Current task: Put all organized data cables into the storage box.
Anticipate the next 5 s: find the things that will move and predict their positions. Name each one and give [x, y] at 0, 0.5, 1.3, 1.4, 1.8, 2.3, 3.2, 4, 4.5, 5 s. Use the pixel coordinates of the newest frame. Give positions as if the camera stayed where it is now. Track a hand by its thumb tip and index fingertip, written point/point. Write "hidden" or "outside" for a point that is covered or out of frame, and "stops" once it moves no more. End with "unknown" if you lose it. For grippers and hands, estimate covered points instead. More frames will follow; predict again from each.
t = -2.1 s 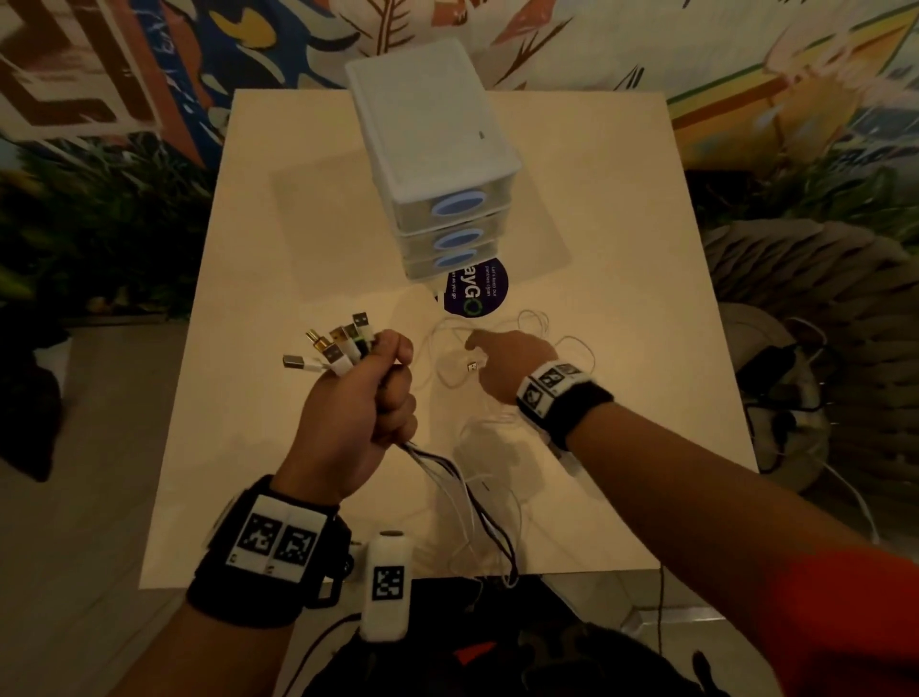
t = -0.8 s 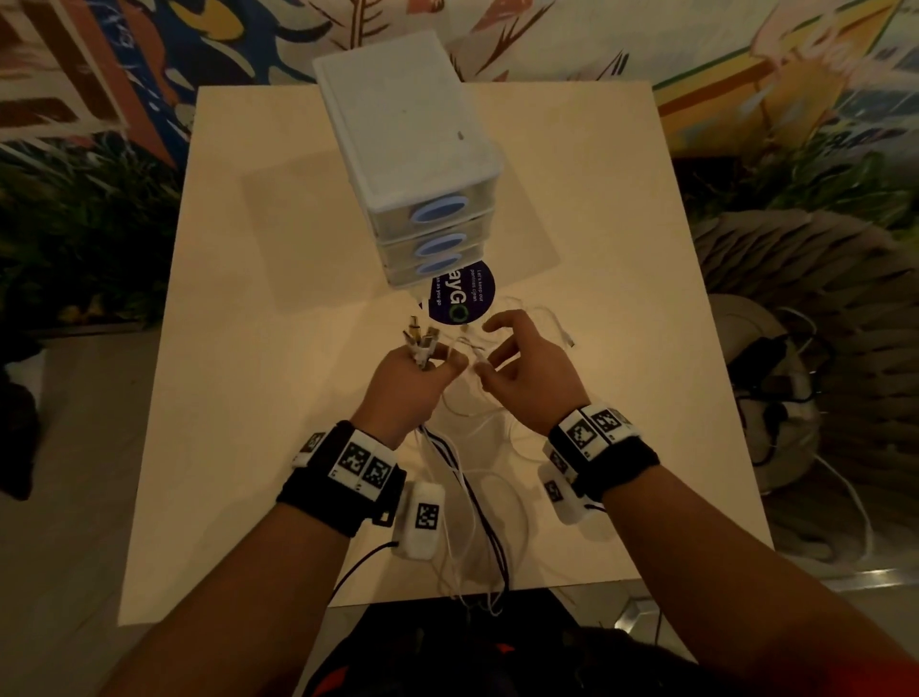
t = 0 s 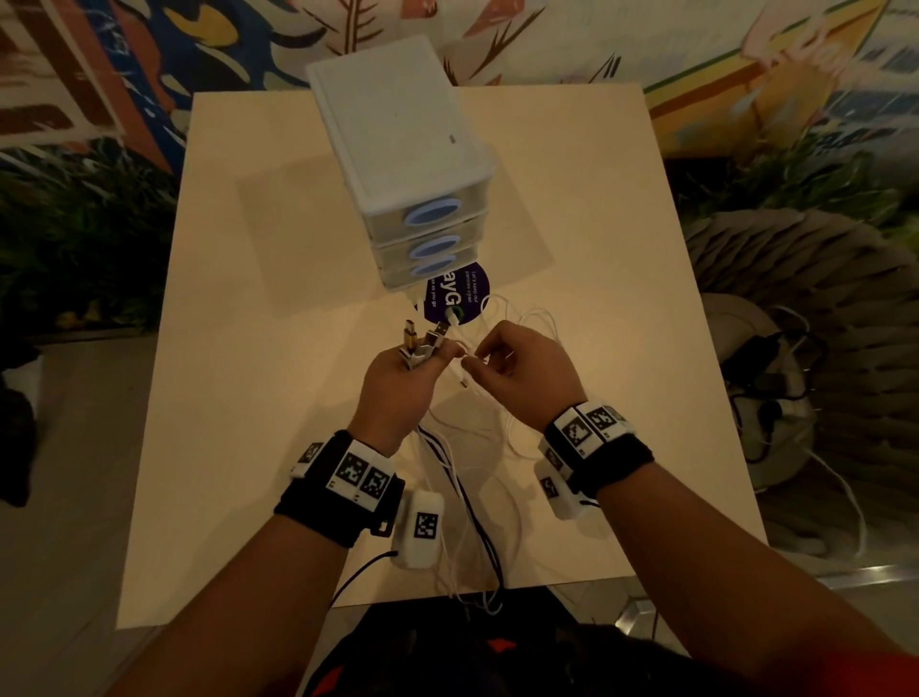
bundle of black and white data cables: [425, 433] [412, 423] [388, 431] [382, 434] [401, 462] [388, 451] [395, 449] [433, 464] [463, 478] [456, 461]
white data cable: [462, 354] [440, 355] [419, 384] [418, 386] [456, 395] [475, 340] [474, 475] [485, 537] hidden hidden
left hand: [450, 337]/[458, 345] [422, 322]/[439, 323] [365, 317]/[391, 316] [364, 320]/[390, 320] [437, 352]/[419, 384] [390, 354]/[378, 388] [385, 334]/[392, 376] [428, 334]/[447, 368] [471, 400]/[470, 394] [495, 429]/[507, 410]
right hand: [468, 357]/[481, 353] [477, 368]/[483, 352] [478, 392]/[471, 372] [474, 373]/[472, 372] [456, 325]/[459, 321] [513, 367]/[506, 374] [550, 590]/[562, 597] [544, 602]/[529, 529] [376, 402]/[354, 328] [413, 379]/[393, 307]

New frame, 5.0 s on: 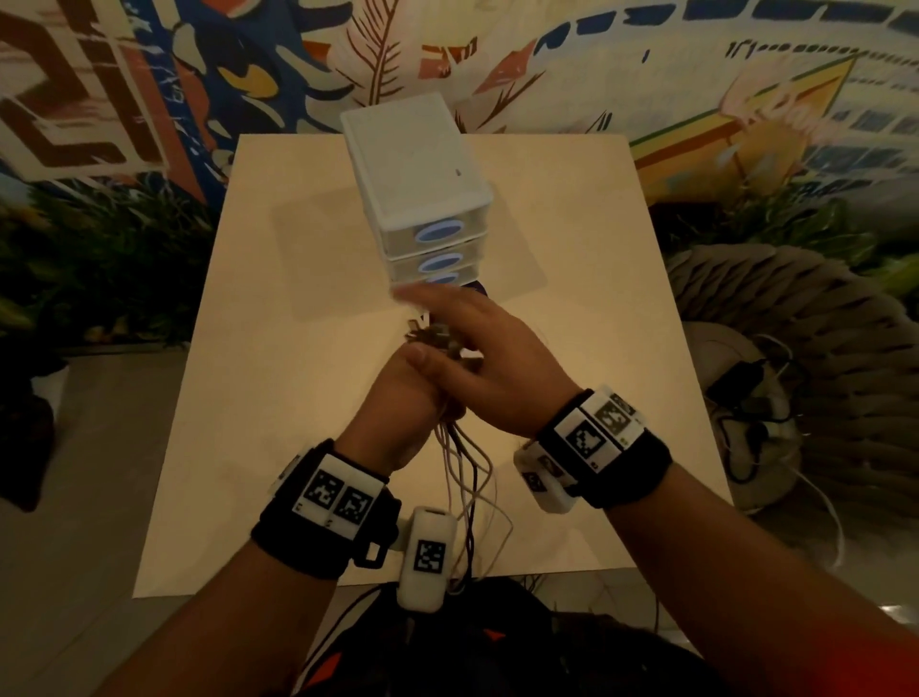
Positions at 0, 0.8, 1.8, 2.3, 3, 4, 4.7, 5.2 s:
bundle of black and white data cables: [451, 430] [426, 418] [404, 437] [419, 439] [473, 448] [474, 439] [457, 435] [456, 440]
white data cable: [521, 410] [521, 410] [530, 407] [544, 353] [551, 342] [506, 407] [515, 378] [525, 399]
left hand: [485, 401]/[496, 389] [440, 325]/[399, 341] [413, 337]/[382, 366] [441, 350]/[413, 377] [524, 382]/[498, 342] [507, 369]/[504, 394] [483, 355]/[479, 385] [496, 365]/[499, 394]
right hand: [417, 345]/[404, 290] [484, 450]/[515, 490] [536, 452]/[549, 450] [598, 367]/[601, 366] [604, 350]/[605, 347] [506, 389]/[515, 380] [522, 426]/[521, 429] [533, 431]/[512, 420]

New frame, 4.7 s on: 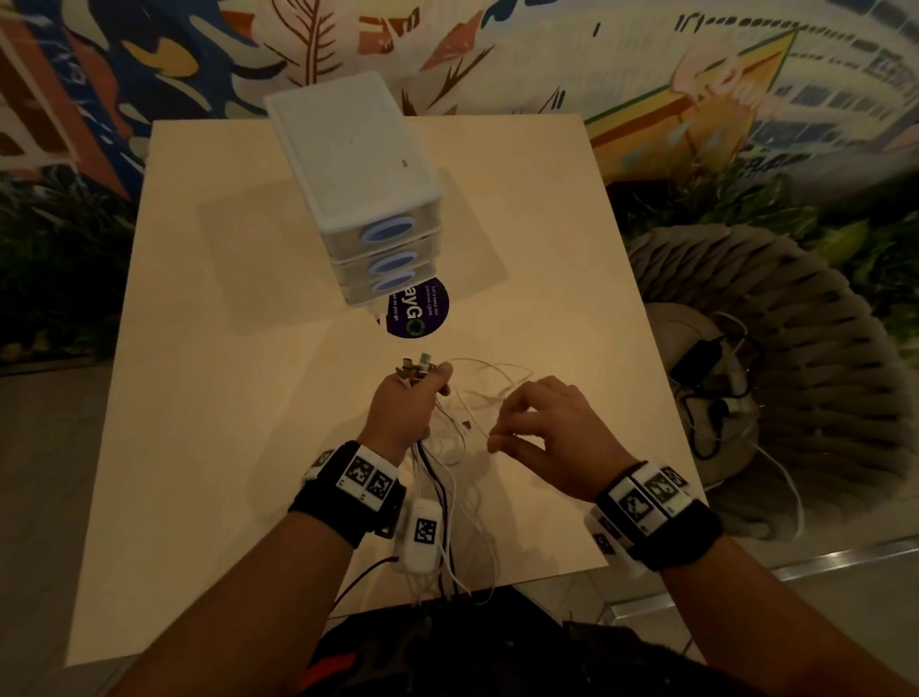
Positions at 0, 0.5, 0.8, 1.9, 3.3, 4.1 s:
bundle of black and white data cables: [424, 451] [423, 457] [433, 459] [406, 448] [418, 461] [444, 466]
white data cable: [481, 391] [491, 411] [489, 393] [538, 381] [486, 312] [508, 304]
white data cable: hidden hidden hidden [462, 417] [479, 431] [479, 431]
left hand: [445, 362]/[444, 395] [460, 373]/[465, 403] [464, 380]/[472, 402] [425, 365]/[435, 388] [446, 373]/[460, 358] [483, 374]/[478, 392]
right hand: [492, 441]/[491, 442] [503, 443]/[480, 433] [482, 417]/[482, 420] [611, 389]/[599, 390] [502, 354]/[490, 371] [560, 307]/[543, 338]

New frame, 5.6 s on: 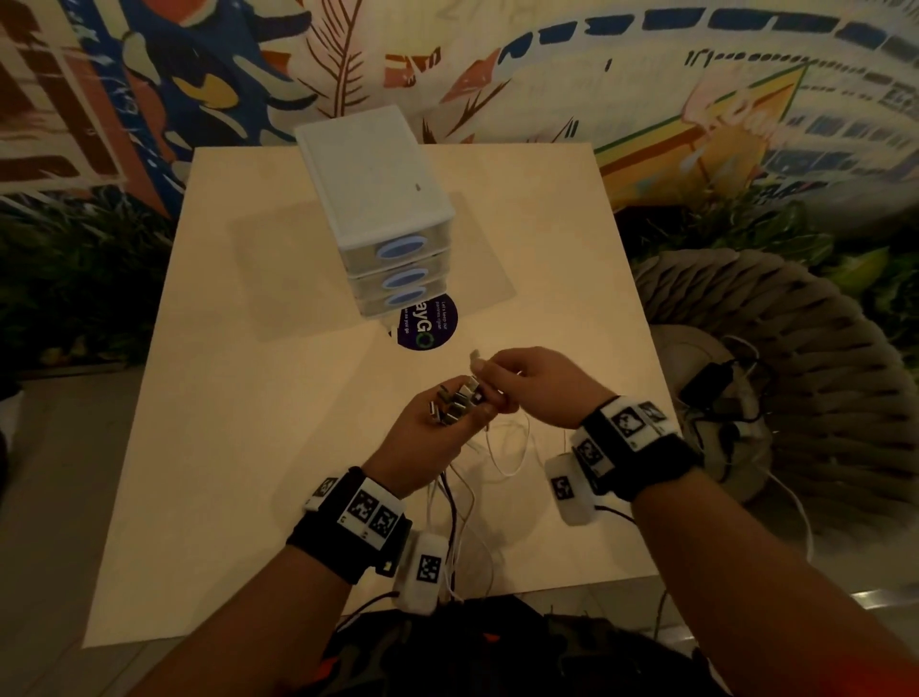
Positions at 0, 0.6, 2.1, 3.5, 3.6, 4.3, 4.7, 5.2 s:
bundle of black and white data cables: [445, 481] [431, 474] [440, 486] [384, 458] [376, 456] [370, 450] [414, 516] [402, 489]
white data cable: [505, 438] [519, 438] [517, 463] [494, 420] [501, 422] [471, 492] [489, 524] [492, 472]
left hand: [486, 404]/[498, 404] [464, 387]/[459, 380] [503, 383]/[490, 400] [399, 357]/[386, 369] [386, 360]/[373, 370] [372, 356]/[353, 368] [485, 439]/[466, 443] [455, 380]/[451, 391]
right hand: [477, 354]/[486, 396] [516, 374]/[505, 381] [514, 416]/[543, 450] [574, 430]/[545, 422] [589, 415]/[575, 412] [542, 603]/[549, 600] [537, 582]/[551, 573] [504, 475]/[513, 510]

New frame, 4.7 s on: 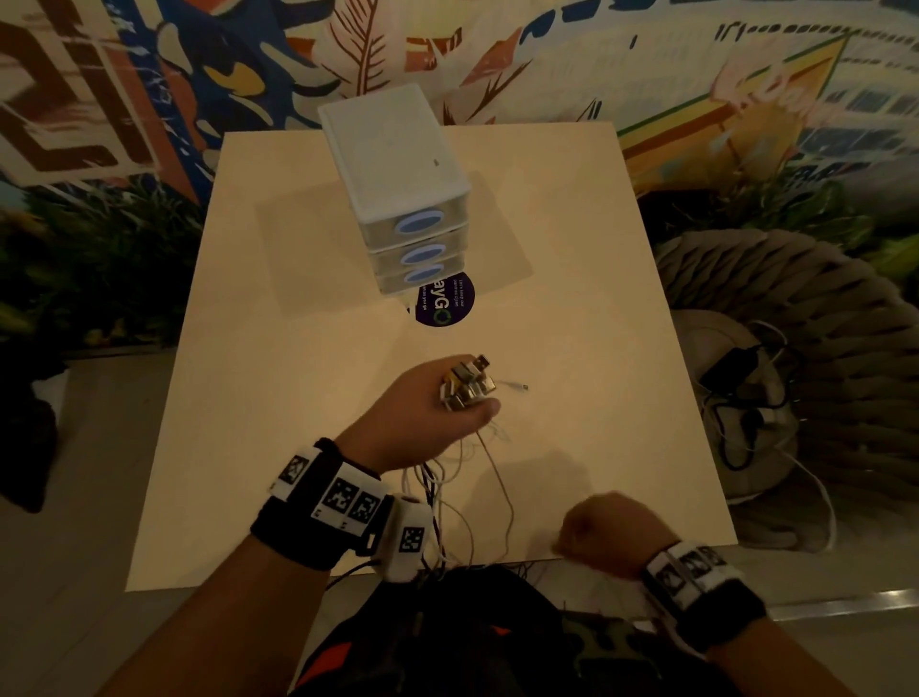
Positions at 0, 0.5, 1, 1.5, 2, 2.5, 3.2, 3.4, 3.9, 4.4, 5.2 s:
bundle of black and white data cables: [428, 471] [417, 447] [438, 419] [451, 391] [454, 401] [408, 408] [361, 462] [366, 457] [460, 423] [427, 385] [345, 187]
white data cable: [500, 481] [503, 433] [489, 477] hidden hidden hidden hidden hidden hidden hidden hidden
white data cable: [495, 395] [495, 395] [495, 395] [495, 395] [495, 395] [495, 395] [448, 399] [427, 378] [524, 395] [549, 375] hidden
left hand: [498, 402]/[478, 404] [468, 344]/[465, 356] [459, 298]/[443, 334] [467, 306]/[470, 281] [444, 291]/[455, 300] [388, 291]/[401, 279] [384, 360]/[402, 355] [372, 352]/[399, 348] [464, 286]/[496, 315] [393, 207]/[432, 256] outside
right hand: [548, 549]/[562, 542] [516, 437]/[524, 470] [529, 527]/[528, 494] [428, 416]/[466, 437] [460, 450]/[502, 470] [509, 559]/[543, 556] [438, 456]/[447, 446] [434, 414]/[444, 425] [487, 319]/[493, 355] [527, 376]/[544, 409] [528, 643]/[510, 535]

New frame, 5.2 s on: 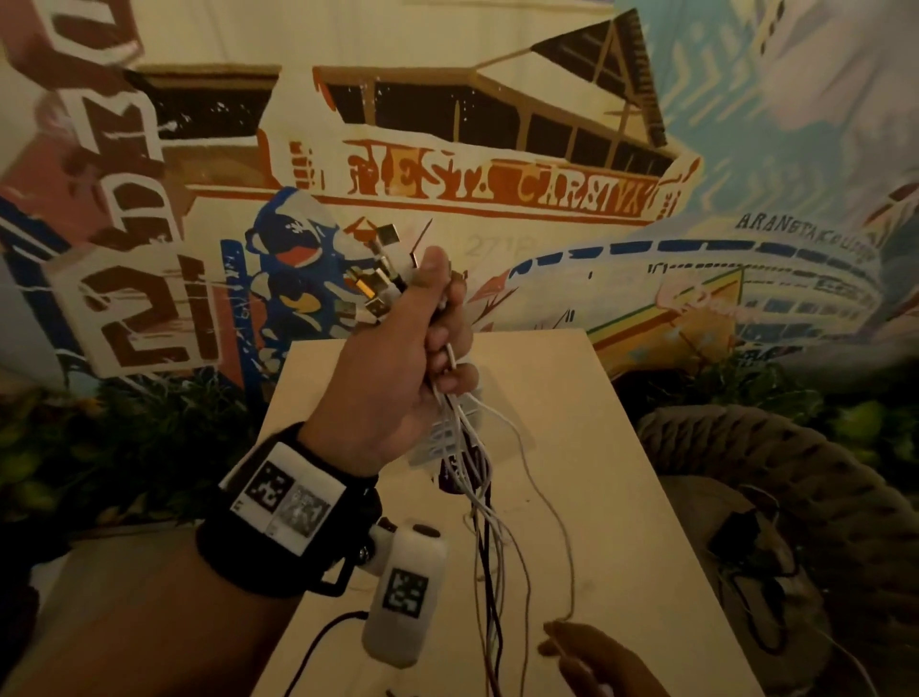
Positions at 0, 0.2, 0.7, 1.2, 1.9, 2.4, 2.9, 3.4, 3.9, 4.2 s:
bundle of black and white data cables: [455, 417] [427, 428] [381, 452] [382, 438] [495, 485] [462, 446] [427, 447] [443, 453] stops
white data cable: [553, 510] [534, 521] hidden hidden hidden hidden hidden hidden hidden hidden
left hand: [436, 253]/[460, 302] [423, 275]/[442, 327] [354, 308]/[373, 350] [327, 284]/[338, 320] [516, 332]/[509, 375] [483, 327]/[477, 368] [423, 371]/[424, 369] [440, 326]/[462, 358] [418, 321]/[422, 361] [442, 369]/[415, 376]
right hand: outside/[542, 689] [595, 560]/[582, 519] [380, 493]/[407, 525] [507, 615]/[546, 655] [458, 451]/[452, 453] [465, 405]/[433, 411] [480, 490]/[512, 524] [516, 552]/[484, 510] [477, 466]/[506, 504] [490, 465]/[509, 518]

